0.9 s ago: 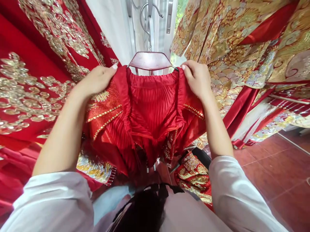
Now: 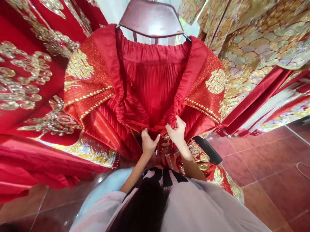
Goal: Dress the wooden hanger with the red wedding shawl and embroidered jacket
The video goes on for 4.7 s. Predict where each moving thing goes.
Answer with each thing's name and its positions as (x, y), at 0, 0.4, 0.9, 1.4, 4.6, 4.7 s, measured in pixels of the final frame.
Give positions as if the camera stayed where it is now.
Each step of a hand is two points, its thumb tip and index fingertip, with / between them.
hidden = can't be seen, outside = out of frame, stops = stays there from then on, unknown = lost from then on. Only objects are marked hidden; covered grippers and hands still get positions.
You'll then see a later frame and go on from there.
red pleated wedding shawl: (148, 97) (148, 93) (149, 92) (150, 97) (154, 106) (154, 106)
left hand: (157, 135)/(151, 131) (152, 138)/(153, 139) (154, 143)/(155, 143) (155, 139)/(156, 135) (155, 129)/(154, 128) (154, 127)/(152, 125)
right hand: (169, 124)/(174, 128) (161, 137)/(165, 136) (151, 140)/(152, 145) (158, 127)/(157, 134) unknown

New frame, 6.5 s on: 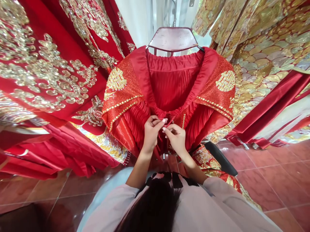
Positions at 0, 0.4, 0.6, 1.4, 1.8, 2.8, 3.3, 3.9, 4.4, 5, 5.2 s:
red pleated wedding shawl: (169, 103) (168, 103) (168, 102) (168, 103) (167, 108) (169, 108) (168, 109) (168, 108) stops
left hand: (164, 121)/(158, 119) (160, 125)/(155, 125) (155, 125)/(149, 125) (164, 123)/(169, 123) (136, 102)/(135, 105) (167, 101)/(168, 104) (150, 76)/(143, 74) (160, 64)/(154, 67) (173, 76)/(170, 80) (160, 84)/(160, 84) (159, 82)/(159, 83)
right hand: (163, 129)/(165, 134) (164, 128)/(165, 131) (161, 129)/(163, 133) (166, 126)/(169, 131) (194, 105)/(196, 105) (184, 98)/(183, 100) (197, 78)/(201, 78) (185, 82)/(183, 85) (174, 79)/(167, 72) (188, 81)/(187, 83) (189, 80)/(189, 82)

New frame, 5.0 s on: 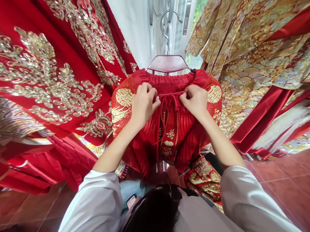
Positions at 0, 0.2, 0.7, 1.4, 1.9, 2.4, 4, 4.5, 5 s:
red pleated wedding shawl: (167, 117) (167, 118) (167, 119) (167, 119) (169, 113) (167, 112) (165, 109) (170, 110) (181, 115)
red gold-embroidered jacket: (203, 180) (203, 180) (203, 180) (203, 180) (203, 180) (203, 180) (203, 180) (203, 180) (225, 184)
left hand: (158, 98)/(157, 98) (156, 97)/(156, 97) (159, 98)/(158, 98) (155, 88)/(152, 84) (133, 68)/(137, 72) (164, 109)/(160, 106) (165, 114)/(165, 113) (173, 149)/(165, 138) (209, 171)/(206, 163)
right hand: (182, 95)/(181, 97) (183, 94)/(183, 96) (181, 89)/(183, 92) (195, 83)/(194, 82) (207, 68)/(215, 81) (175, 110)/(175, 111) (165, 103)/(165, 107) unknown

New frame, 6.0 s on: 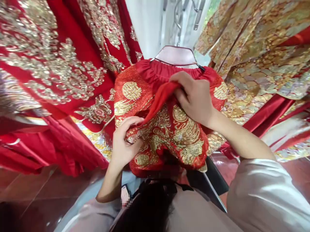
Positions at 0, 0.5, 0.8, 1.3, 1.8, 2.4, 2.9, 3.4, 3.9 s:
red pleated wedding shawl: (157, 77) (157, 77) (157, 77) (157, 77) (157, 77) (192, 118) (195, 120) (194, 113) (197, 114)
red gold-embroidered jacket: (167, 132) (110, 127) (114, 118) (141, 107) (144, 112) (149, 112) (150, 111) (152, 108) (149, 109)
wooden hanger: (176, 56) (176, 56) (176, 56) (176, 56) (176, 56) (182, 58) (183, 59) (182, 58) (180, 56)
left hand: (147, 135)/(145, 124) (98, 113)/(97, 105) (98, 88)/(103, 93) (149, 48)/(150, 62) unknown
right hand: (168, 88)/(168, 88) (119, 83)/(128, 84) (121, 78)/(136, 82) (159, 69)/(168, 82) (161, 81)/(167, 93) (200, 54)/(197, 68) (189, 61)/(191, 69) (180, 61)/(183, 69) (182, 79)/(178, 70)

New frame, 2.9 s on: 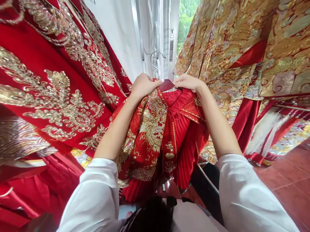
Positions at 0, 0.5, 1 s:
right hand: (170, 86)/(174, 91) (163, 88)/(167, 92) (168, 100)/(163, 94)

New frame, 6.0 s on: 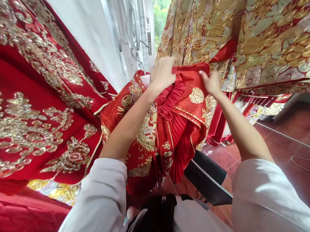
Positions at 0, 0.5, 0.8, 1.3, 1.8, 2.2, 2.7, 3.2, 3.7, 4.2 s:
red pleated wedding shawl: (179, 126) (176, 135) (170, 140) (159, 152) stops
red gold-embroidered jacket: (143, 122) (145, 110) (143, 118) (148, 124) (150, 123) (154, 124) (152, 121) (149, 120) (150, 124) (150, 122)
left hand: (177, 72)/(181, 66) (178, 92)/(182, 89) unknown
right hand: (200, 73)/(206, 78) (223, 73)/(220, 66) (179, 145)/(168, 129) (157, 80)/(159, 87) (185, 98)/(180, 96) (197, 113)/(189, 107) (196, 113)/(198, 107) (169, 121)/(170, 108) (160, 72)/(164, 84) (175, 89)/(172, 91)

